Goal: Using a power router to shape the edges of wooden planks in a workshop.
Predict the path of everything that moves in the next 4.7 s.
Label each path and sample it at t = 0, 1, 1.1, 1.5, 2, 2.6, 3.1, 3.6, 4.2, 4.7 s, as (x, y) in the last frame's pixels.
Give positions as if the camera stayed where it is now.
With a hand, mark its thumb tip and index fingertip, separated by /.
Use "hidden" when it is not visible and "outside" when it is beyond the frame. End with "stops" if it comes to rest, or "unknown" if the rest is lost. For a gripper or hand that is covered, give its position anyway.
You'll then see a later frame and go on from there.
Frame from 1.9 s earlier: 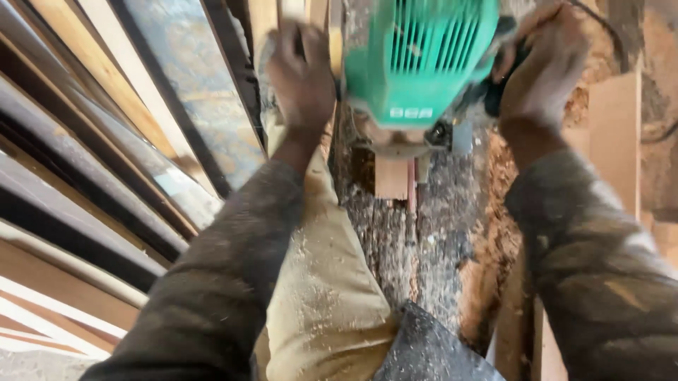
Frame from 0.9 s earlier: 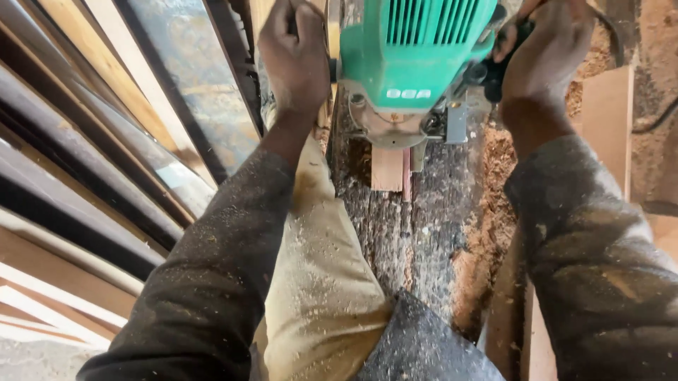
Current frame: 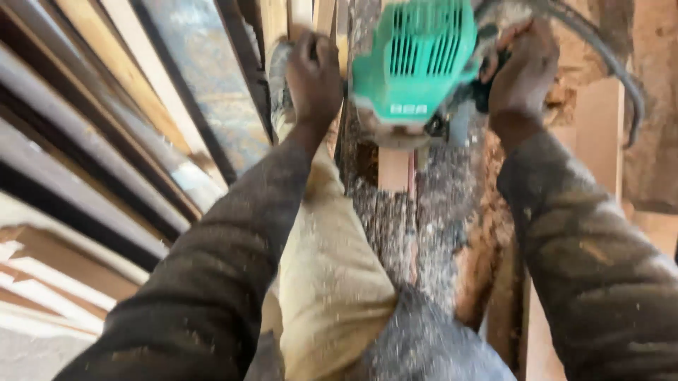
green DCA power router: (415, 72) (414, 85) (415, 83) (410, 83) (415, 88) (413, 89) (410, 127) (410, 123) (411, 127) (415, 127)
left hand: (328, 46)/(336, 57) (322, 51)/(331, 65) (325, 56)/(334, 66) (316, 62)/(325, 78) (312, 68)/(323, 78) (314, 74)/(320, 85) (320, 95)/(328, 111) (318, 102)/(323, 113) (315, 105)/(319, 120) (317, 100)/(324, 111)
right hand: (521, 46)/(509, 49) (512, 49)/(495, 62) (514, 55)/(505, 64) (518, 60)/(502, 63) (535, 59)/(524, 67) (537, 61)/(521, 73) (518, 95)/(507, 99) (530, 87)/(509, 100) (534, 88)/(523, 93) (526, 96)/(513, 103)

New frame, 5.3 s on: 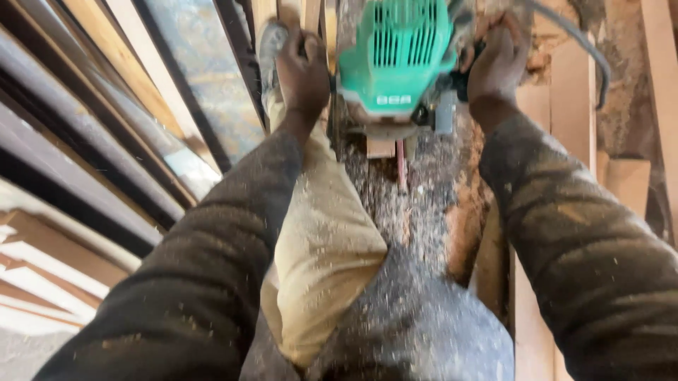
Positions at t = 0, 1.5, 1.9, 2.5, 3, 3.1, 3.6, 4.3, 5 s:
green DCA power router: (398, 65) (397, 28) (393, 60) (395, 50) (393, 54) (397, 48) (396, 35) (393, 41) (394, 24)
left hand: (313, 44)/(318, 55) (304, 5)/(311, 22) (308, 37)/(314, 52) (308, 30)/(315, 44) (306, 21)/(315, 40) (307, 16)/(315, 31) (307, 3)/(316, 21) (307, 9)/(316, 22) outside/(315, 13)
right hand: (492, 34)/(482, 40) outside (486, 32)/(476, 32) (489, 21)/(476, 24) (495, 11)/(478, 19) (494, 5)/(480, 10) outside outside/(473, 3) outside

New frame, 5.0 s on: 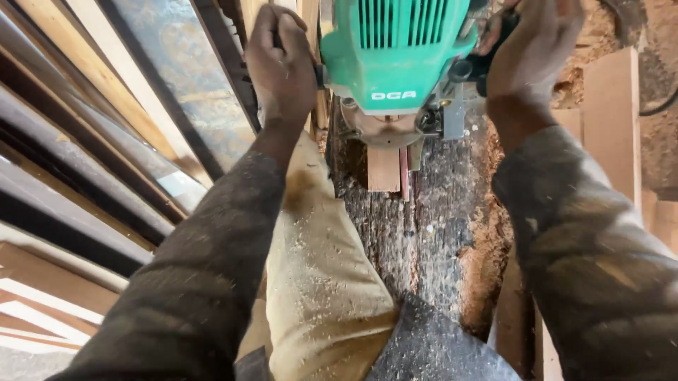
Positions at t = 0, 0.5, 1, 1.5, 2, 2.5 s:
green DCA power router: (398, 51) (404, 60) (396, 57) (392, 63) (402, 74) (395, 93)
left hand: (288, 24)/(301, 42) (299, 24)/(311, 34) (294, 25)/(308, 35) (283, 38)/(298, 48) (285, 57)/(300, 70) (278, 70)/(295, 82)
right hand: (531, 16)/(524, 15) (524, 12)/(506, 19) (514, 13)/(499, 23) (524, 21)/(519, 22) (532, 39)/(517, 50) (532, 51)/(514, 54)

